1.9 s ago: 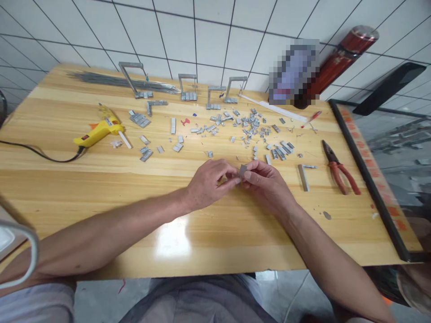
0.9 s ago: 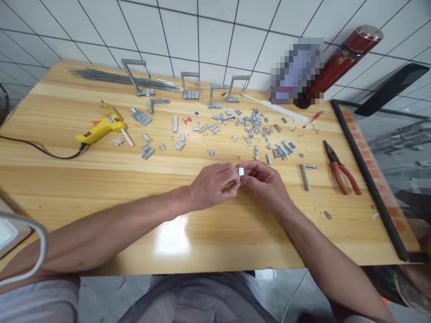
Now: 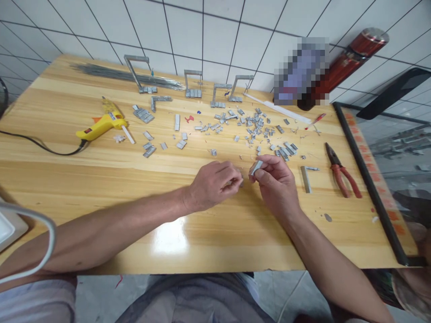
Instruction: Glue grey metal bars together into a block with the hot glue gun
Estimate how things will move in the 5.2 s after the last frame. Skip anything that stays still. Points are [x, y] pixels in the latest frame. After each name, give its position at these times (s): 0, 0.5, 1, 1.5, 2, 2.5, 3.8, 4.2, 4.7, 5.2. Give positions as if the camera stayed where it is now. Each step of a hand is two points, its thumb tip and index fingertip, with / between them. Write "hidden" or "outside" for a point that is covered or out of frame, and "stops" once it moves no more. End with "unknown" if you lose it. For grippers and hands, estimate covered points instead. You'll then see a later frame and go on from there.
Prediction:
small grey metal bar: [257, 168] [249, 169] [243, 173] [240, 177] [242, 176] [244, 175] [248, 179] [255, 174] [247, 183] [254, 170]
left hand: [237, 177]/[237, 183] [245, 178]/[239, 175] [229, 156]/[226, 162] [233, 170]/[229, 178] [239, 172]/[232, 181] [241, 175]/[241, 168] [235, 165]/[230, 166] [238, 165]/[237, 160] [240, 167]/[236, 169] [241, 166]/[238, 156]
right hand: [254, 171]/[257, 160] [248, 173]/[248, 161] [241, 178]/[240, 169] [239, 180]/[240, 178] [240, 179]/[242, 177] [244, 177]/[243, 175] [248, 178]/[243, 175] [254, 175]/[247, 165] [249, 183]/[237, 171] [256, 168]/[248, 160]

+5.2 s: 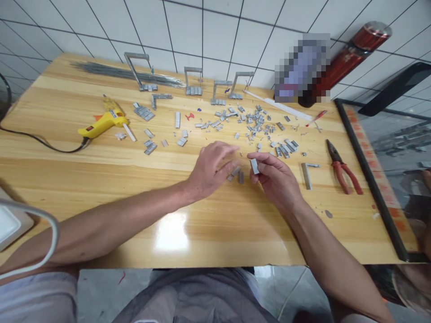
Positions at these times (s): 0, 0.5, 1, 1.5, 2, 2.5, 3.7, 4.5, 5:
small grey metal bar: [255, 166] [250, 167] [244, 168] [243, 169] [244, 168] [244, 168] [251, 169] stops
left hand: [241, 162]/[238, 153] [245, 169]/[236, 175] [250, 170]/[239, 176] [249, 175]/[235, 178] [245, 174]/[232, 179] [248, 175]/[233, 181] [251, 166]/[239, 177] [249, 167]/[240, 173] [243, 170]/[237, 172]
right hand: [256, 164]/[248, 156] [242, 178]/[236, 161] [240, 181]/[242, 162] [241, 179]/[243, 163] [239, 179]/[241, 163] [240, 181]/[242, 165] [250, 172]/[255, 164] [251, 168]/[254, 158] [248, 172]/[250, 166]

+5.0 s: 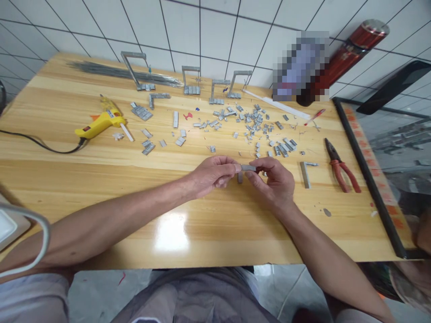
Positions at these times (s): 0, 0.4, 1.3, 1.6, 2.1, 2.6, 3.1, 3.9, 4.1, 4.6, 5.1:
small grey metal bar: [248, 168] [246, 170] [251, 164] [247, 166] [242, 171] [252, 163] [254, 161] [245, 166] stops
left hand: [242, 170]/[236, 171] [238, 172]/[234, 172] [240, 166]/[237, 168] [242, 167]/[238, 171] [234, 172]/[233, 173] [237, 163]/[231, 166] [239, 163]/[237, 167] [243, 171]/[238, 169] [240, 170]/[236, 171] [237, 165]/[237, 171] [236, 171]/[234, 172]
right hand: [247, 171]/[249, 166] [247, 171]/[246, 170] [250, 166]/[254, 160] [246, 171]/[251, 162] [243, 174]/[242, 173] [250, 165]/[254, 157] [253, 163]/[253, 156] [248, 168]/[248, 162] [245, 169]/[246, 163] stops

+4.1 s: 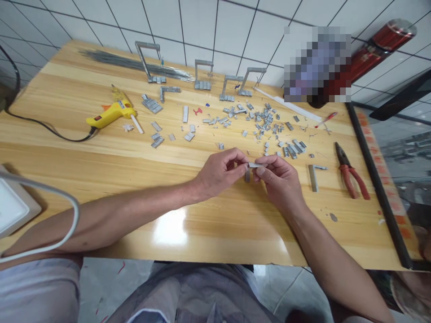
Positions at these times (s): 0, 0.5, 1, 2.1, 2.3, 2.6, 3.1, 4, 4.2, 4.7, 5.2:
left hand: [251, 168]/[246, 170] [248, 163]/[247, 170] [246, 169]/[244, 171] [248, 171]/[245, 172] [250, 172]/[245, 172] [245, 174]/[242, 175] [239, 176]/[238, 175] [247, 158]/[244, 165] [250, 166]/[251, 164] [254, 166]/[248, 164] [253, 166]/[247, 170]
right hand: [255, 168]/[257, 162] [258, 167]/[257, 162] [254, 168]/[256, 164] [259, 167]/[257, 168] [258, 167]/[257, 169] [256, 168]/[257, 169] [253, 170]/[255, 171] [260, 163]/[259, 167] [258, 164]/[257, 168] [256, 167]/[256, 160] [259, 166]/[259, 159]

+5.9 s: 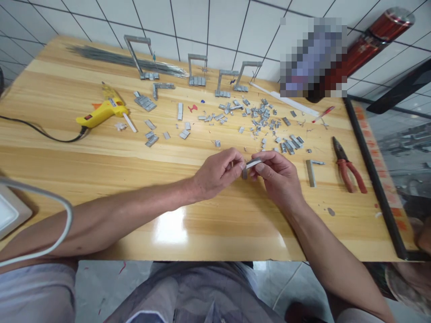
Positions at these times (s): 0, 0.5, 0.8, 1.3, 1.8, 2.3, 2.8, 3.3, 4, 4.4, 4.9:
small grey metal bar: [253, 163] [253, 164] [255, 165] [254, 167] [252, 170] [256, 165] [253, 169] [257, 164] [254, 162] [248, 165] [243, 168]
right hand: [255, 165]/[253, 157] [255, 165]/[253, 157] [255, 166]/[255, 162] [256, 166]/[256, 165] [249, 173]/[250, 169] [253, 168]/[258, 164] [250, 172]/[253, 169] [253, 168]/[259, 163] [253, 168]/[250, 164] [252, 170]/[241, 163] [243, 174]/[240, 168]

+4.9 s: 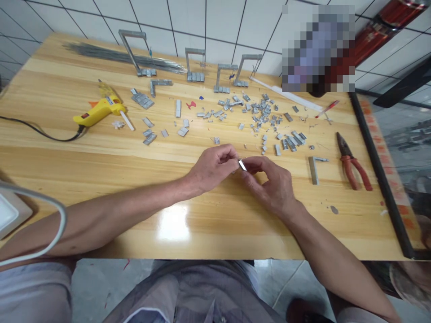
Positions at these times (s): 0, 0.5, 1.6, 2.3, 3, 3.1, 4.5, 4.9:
small grey metal bar: [242, 165] [248, 161] [252, 159] [245, 164] [247, 162] [247, 162] [238, 167] [228, 176]
left hand: [237, 163]/[235, 166] [240, 158]/[238, 165] [247, 163]/[242, 155] [239, 165]/[244, 163] [241, 161]/[242, 158] [242, 163]/[243, 159] [237, 173]/[235, 169] [219, 181]/[220, 181]
right hand: [242, 172]/[239, 165] [251, 163]/[248, 163] [253, 161]/[253, 157] [250, 163]/[246, 162] [246, 166]/[247, 163] [247, 165]/[247, 164] [245, 167]/[238, 165] [237, 177]/[230, 173]

